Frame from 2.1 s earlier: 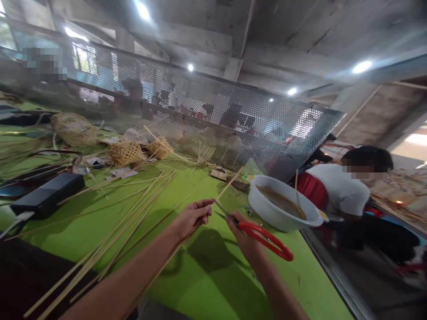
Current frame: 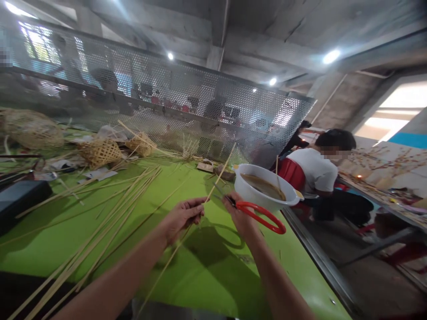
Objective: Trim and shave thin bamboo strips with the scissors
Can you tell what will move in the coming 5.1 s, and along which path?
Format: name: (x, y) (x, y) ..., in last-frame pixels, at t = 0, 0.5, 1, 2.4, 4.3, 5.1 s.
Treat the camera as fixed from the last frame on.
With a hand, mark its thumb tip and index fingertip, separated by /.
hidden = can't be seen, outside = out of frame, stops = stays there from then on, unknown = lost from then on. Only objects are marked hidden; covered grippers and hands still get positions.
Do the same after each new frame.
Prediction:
red-handled scissors: (247, 210) (239, 217) (236, 224) (246, 215) hidden (236, 220)
right hand: (223, 199)/(228, 208) (216, 206)/(223, 216) (210, 212)/(217, 222) (220, 202)/(220, 209) unknown

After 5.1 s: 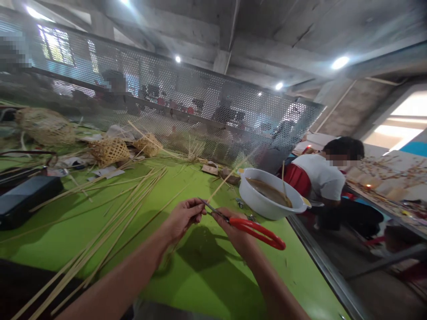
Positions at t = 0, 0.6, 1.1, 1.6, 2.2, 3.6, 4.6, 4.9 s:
red-handled scissors: (243, 225) (250, 221) (242, 232) (256, 222) (261, 221) (260, 224) (257, 227) (247, 228)
thin bamboo strip: (200, 212) (203, 209) (201, 204) (206, 199) hidden (204, 209) stops
right hand: (217, 212)/(218, 223) (222, 206)/(223, 216) (215, 213)/(216, 221) (228, 203)/(227, 208) (235, 203)/(233, 206) (237, 206)/(232, 204) (228, 210)/(226, 213) (221, 217)/(221, 224)

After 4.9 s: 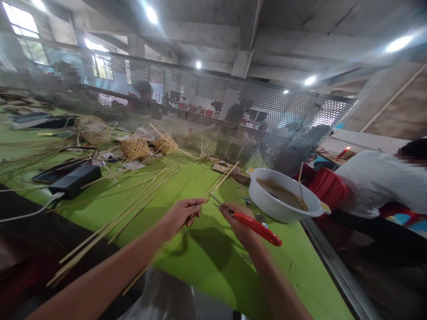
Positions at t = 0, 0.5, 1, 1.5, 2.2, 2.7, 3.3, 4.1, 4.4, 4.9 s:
red-handled scissors: (247, 221) (244, 224) (247, 222) (242, 226) (252, 223) (251, 225) (251, 226) (252, 226) (257, 220) (264, 201)
thin bamboo strip: (197, 210) (195, 210) (194, 210) (194, 209) (189, 209) (186, 216) (186, 216) (186, 216) (186, 216) hidden
small bunch of bamboo strips: hidden hidden hidden hidden hidden (142, 192) (140, 193) (147, 187) (171, 197) (199, 201)
left hand: (203, 207)/(208, 202) (203, 207)/(207, 201) (202, 210)/(205, 201) (202, 206)/(204, 201) (192, 198)/(195, 196) (157, 193)/(158, 188) (149, 186)/(152, 186) (160, 179)/(162, 178) (188, 186)/(193, 182) (214, 190)/(219, 188)
right hand: (222, 208)/(223, 216) (219, 210)/(220, 219) (220, 209)/(222, 217) (217, 212)/(218, 219) (224, 206)/(224, 207) (224, 207)/(225, 209) (223, 209)/(224, 208) (224, 208)/(224, 207) (228, 204)/(228, 203) (240, 189)/(237, 194)

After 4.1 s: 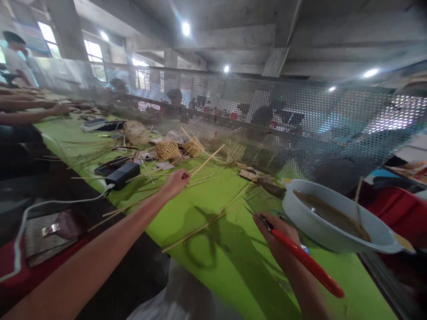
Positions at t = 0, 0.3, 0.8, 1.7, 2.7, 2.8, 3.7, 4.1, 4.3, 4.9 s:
red-handled scissors: (291, 245) (298, 240) (310, 219) (298, 226) (287, 235) (290, 235) (282, 238) (283, 238) (295, 232) (284, 237)
small bunch of bamboo strips: (177, 186) (201, 199) (229, 206) (229, 209) (227, 210) stops
left hand: (190, 179)/(191, 179) (218, 190)/(222, 185) (246, 197)/(251, 195) (242, 203)/(246, 199) (242, 205)/(248, 199) (242, 205)/(247, 199) (240, 205)/(247, 199) (240, 206)/(247, 200) (240, 208)/(248, 201) (239, 201)/(246, 198)
right hand: (256, 218)/(255, 217) (262, 214)/(261, 213) (277, 200)/(272, 205) (265, 208)/(265, 219) (256, 211)/(257, 222) (257, 211)/(257, 221) (253, 213)/(253, 222) (255, 212)/(256, 223) (263, 209)/(263, 220) (256, 213)/(255, 222)

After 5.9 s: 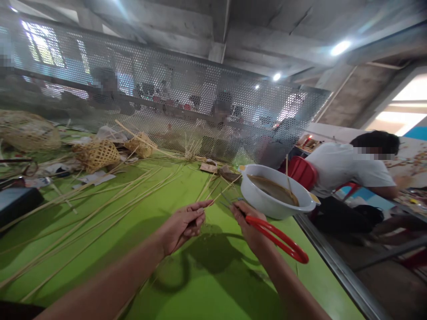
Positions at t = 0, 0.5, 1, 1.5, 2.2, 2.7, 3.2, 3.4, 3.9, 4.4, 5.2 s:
red-handled scissors: (262, 228) (261, 227) (252, 235) (253, 234) (250, 239) (251, 235) (259, 232) (262, 230) (258, 232) (248, 241) (258, 230)
left hand: (205, 212)/(211, 203) (206, 213)/(213, 204) (205, 213)/(212, 204) (204, 212)/(211, 202) (206, 213)/(212, 205) (207, 217)/(214, 207) (213, 219)/(216, 213) (209, 213)/(214, 206) (206, 212)/(212, 204) stops
right hand: (228, 211)/(228, 218) (230, 209)/(231, 218) (225, 213)/(228, 224) (221, 217)/(222, 224) stops

